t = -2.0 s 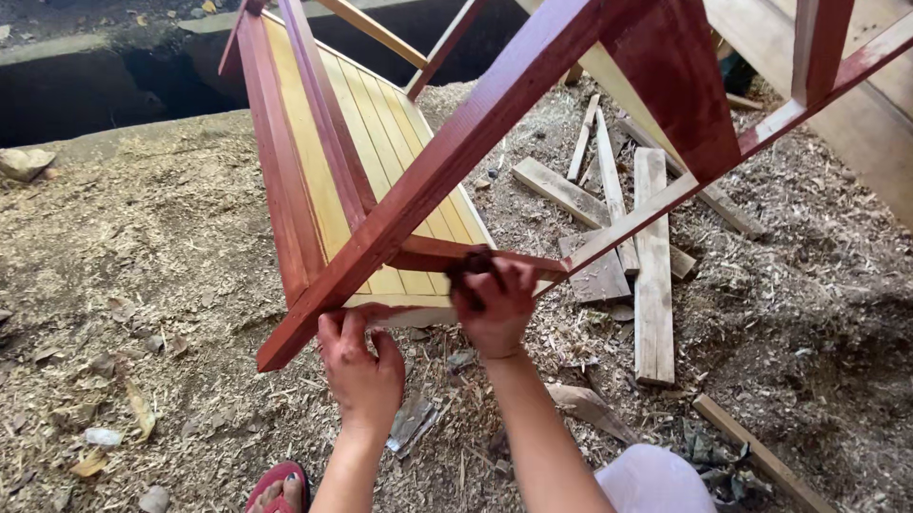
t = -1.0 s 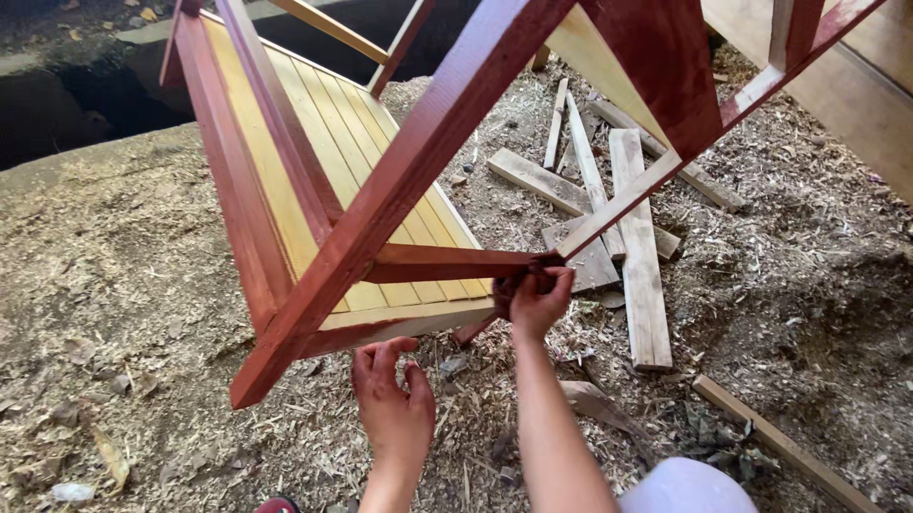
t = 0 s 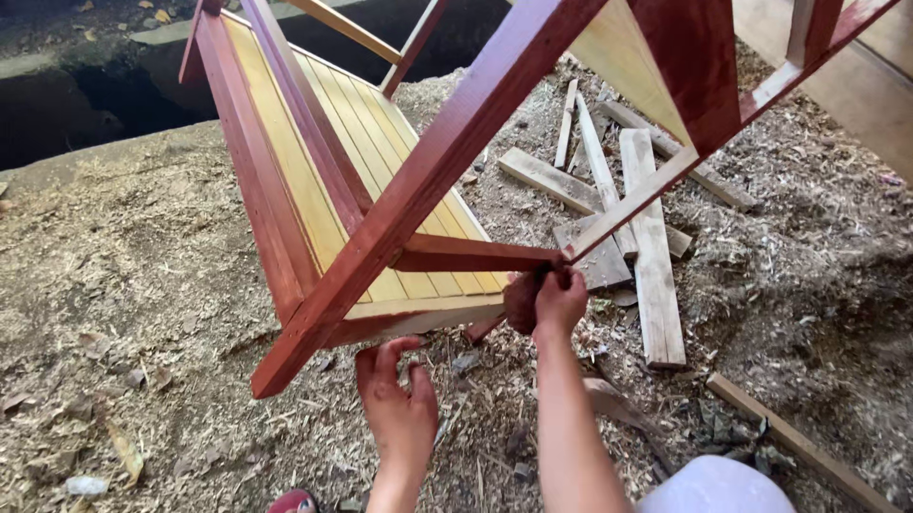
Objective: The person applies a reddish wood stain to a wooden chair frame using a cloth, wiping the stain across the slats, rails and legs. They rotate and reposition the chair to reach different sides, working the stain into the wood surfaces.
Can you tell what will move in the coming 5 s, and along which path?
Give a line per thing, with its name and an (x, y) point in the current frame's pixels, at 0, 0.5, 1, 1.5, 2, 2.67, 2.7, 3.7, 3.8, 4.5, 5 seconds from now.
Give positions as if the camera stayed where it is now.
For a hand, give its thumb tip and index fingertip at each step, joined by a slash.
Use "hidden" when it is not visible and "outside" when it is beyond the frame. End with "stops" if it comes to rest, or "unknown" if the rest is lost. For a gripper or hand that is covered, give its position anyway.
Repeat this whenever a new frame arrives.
reddish-brown staining cloth: (524, 299) (278, 331) (434, 334) (330, 346) (451, 341) (445, 304) (445, 301) (452, 304) (471, 295) (432, 347) (489, 340)
left hand: (412, 371)/(412, 346) (351, 366)/(335, 346) (331, 397)/(332, 373) (309, 397)/(302, 384) (331, 401)/(331, 381) (316, 386)/(314, 371) (318, 383)/(315, 369) (353, 372)/(354, 351) (359, 371)/(359, 351) (397, 358)/(395, 342) (445, 362)/(446, 346)
right hand: (553, 260)/(557, 254) (297, 363)/(306, 329) (424, 332)/(433, 323) (318, 357)/(329, 342) (463, 314)/(475, 310) (431, 297)/(433, 279) (432, 295)/(432, 274) (446, 312)/(445, 276) (461, 309)/(463, 278) (446, 324)/(443, 286) (498, 313)/(497, 275)

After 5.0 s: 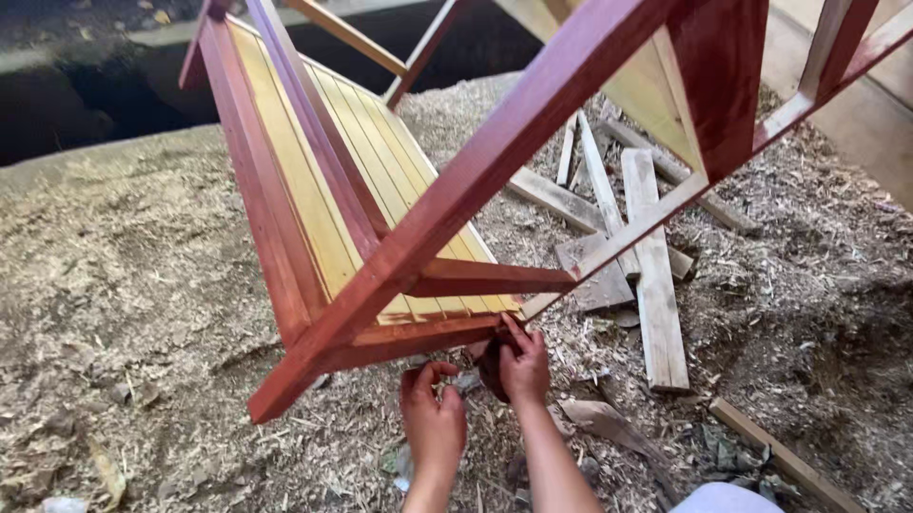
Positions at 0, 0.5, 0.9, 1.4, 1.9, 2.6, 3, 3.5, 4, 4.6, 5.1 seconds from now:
reddish-brown staining cloth: (492, 362) (497, 365) (525, 349) (511, 352) (560, 299) (539, 354) (535, 310) (539, 375) (536, 370) (534, 354) (472, 374)
left hand: (448, 386)/(450, 369) (481, 388)/(475, 370) (479, 396)/(475, 377) (477, 399)/(473, 379) (492, 392)/(490, 377) (481, 387)/(475, 368) (489, 387)/(485, 371) (483, 383)/(480, 366) (472, 376)/(469, 361) (462, 383)/(460, 365) (417, 382)/(422, 365)
right hand: (501, 334)/(502, 296) (491, 325)/(497, 300) (523, 330)/(525, 309) (510, 339)/(512, 308) (536, 298)/(542, 274) (542, 353)/(539, 317) (526, 317)/(534, 289) (522, 328)/(518, 312) (528, 326)/(519, 328) (526, 308)/(521, 314) (484, 335)/(483, 339)

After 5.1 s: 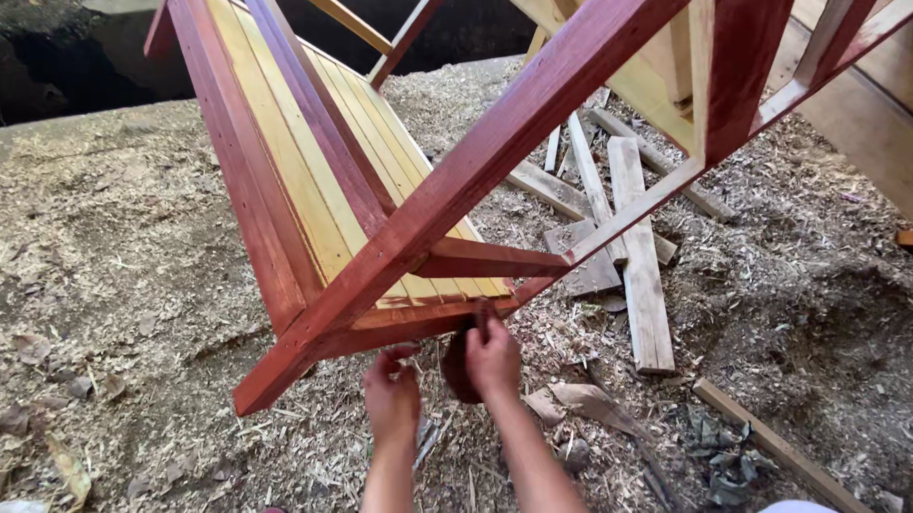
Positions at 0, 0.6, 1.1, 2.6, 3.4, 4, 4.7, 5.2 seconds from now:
reddish-brown staining cloth: (462, 362) (429, 365) (474, 351) (487, 338) (491, 372) (394, 340) (456, 332) (509, 334)
left hand: (408, 371)/(412, 354) (390, 365)/(397, 351) (397, 379)/(395, 367) (424, 381)/(428, 366) (401, 379)/(402, 363) (335, 383)/(329, 363) (353, 384)/(353, 364) (370, 380)/(370, 365)
right hand: (475, 323)/(473, 327) (433, 341)/(438, 318) (486, 320)/(490, 300) (499, 313)/(514, 290) (506, 355)/(501, 352) (372, 351)/(440, 308) (448, 328)/(470, 312) (516, 308)/(538, 298)

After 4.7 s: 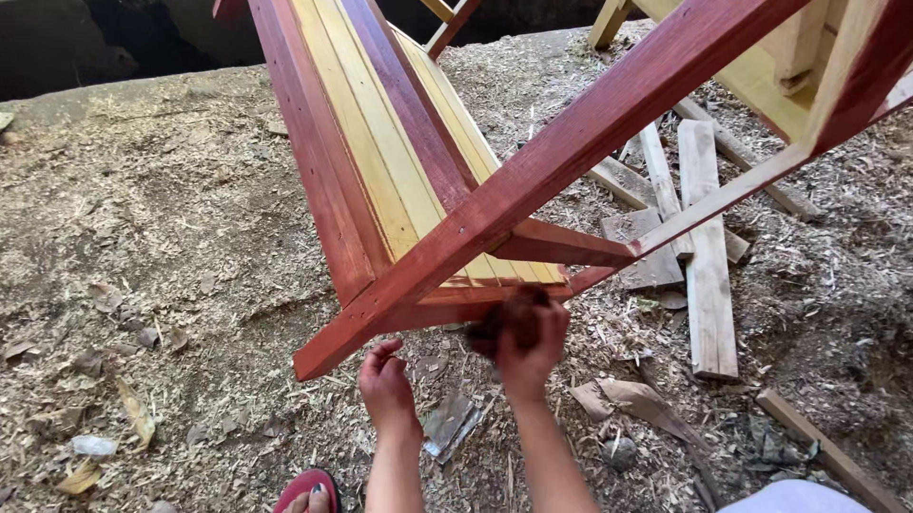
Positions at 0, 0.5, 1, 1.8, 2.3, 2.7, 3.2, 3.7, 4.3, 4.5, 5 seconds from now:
reddish-brown staining cloth: (511, 322) (560, 327) (480, 323) (776, 316) outside hidden hidden hidden hidden hidden hidden
left hand: (399, 362)/(400, 343) (417, 361)/(417, 346) (401, 371)/(399, 350) (730, 316)/(715, 297) outside unknown
right hand: (503, 317)/(528, 302) (570, 301)/(593, 292) (460, 328)/(516, 301) outside unknown

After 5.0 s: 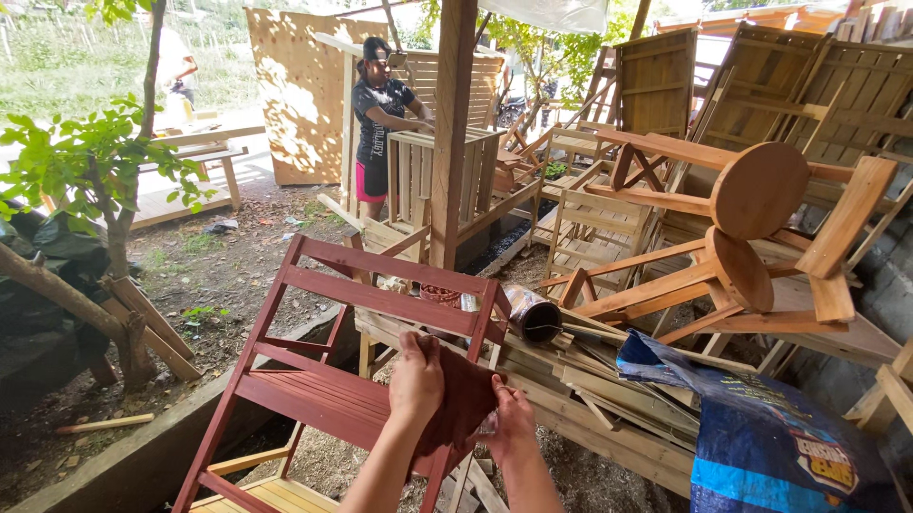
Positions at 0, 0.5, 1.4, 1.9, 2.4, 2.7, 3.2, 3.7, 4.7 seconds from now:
reddish-brown staining cloth: (459, 402) (460, 380) (466, 422) (469, 428) (460, 411) (478, 427) (517, 435) (522, 398) (531, 401)
left hand: (429, 335)/(423, 340) (497, 366)/(497, 364) (440, 374)/(469, 386) (451, 388)/(457, 400) (451, 363)/(444, 366) (449, 382)/(462, 397) (490, 398)/(513, 419) (499, 367)/(508, 374) (526, 384)/(520, 379)
right hand: (494, 372)/(497, 380) (505, 388)/(465, 391) (469, 370)/(463, 378) (469, 379)/(464, 378) (492, 378)/(485, 390) (507, 389)/(458, 401) (554, 406)/(523, 408) (540, 400)/(535, 393) (516, 374)/(518, 358)

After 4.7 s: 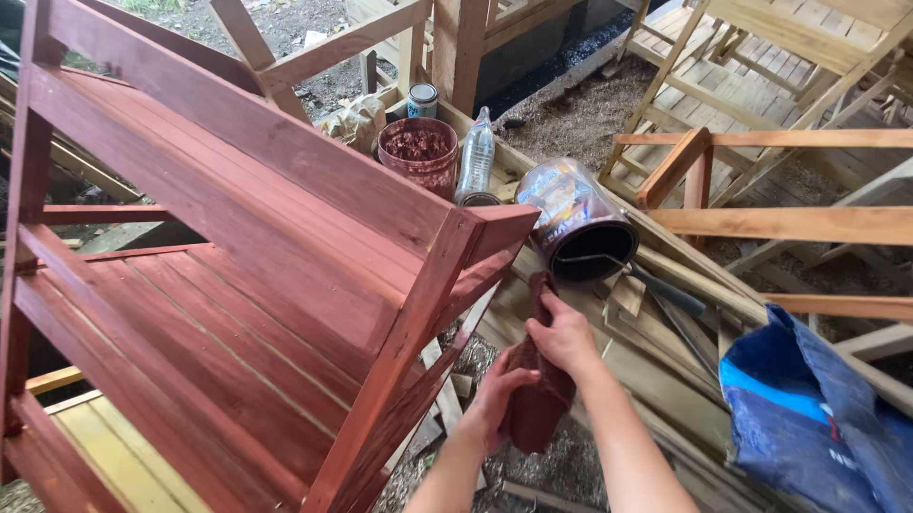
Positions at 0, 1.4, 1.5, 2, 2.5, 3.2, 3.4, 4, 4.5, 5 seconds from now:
reddish-brown staining cloth: (539, 385) (513, 332) (512, 331) (500, 369) (520, 371) (516, 376) (506, 380) (508, 395) (522, 354) (469, 412)
left hand: (533, 374)/(530, 344) (511, 329)/(494, 317) (506, 322)/(489, 311) (498, 347)/(491, 332) (516, 350)/(508, 328) (516, 367)/(512, 343) (516, 365)/(498, 350) (507, 383)/(487, 366) (529, 353)/(514, 337) (478, 434)/(463, 419)
right hand: (528, 321)/(541, 288) (501, 270)/(500, 266) (500, 271)/(501, 267) (488, 312)/(484, 305) (505, 308)/(498, 292) (507, 315)/(507, 310) (497, 323)/(497, 318) (497, 336)/(487, 318) (515, 307)/(507, 291) (466, 380)/(455, 364)

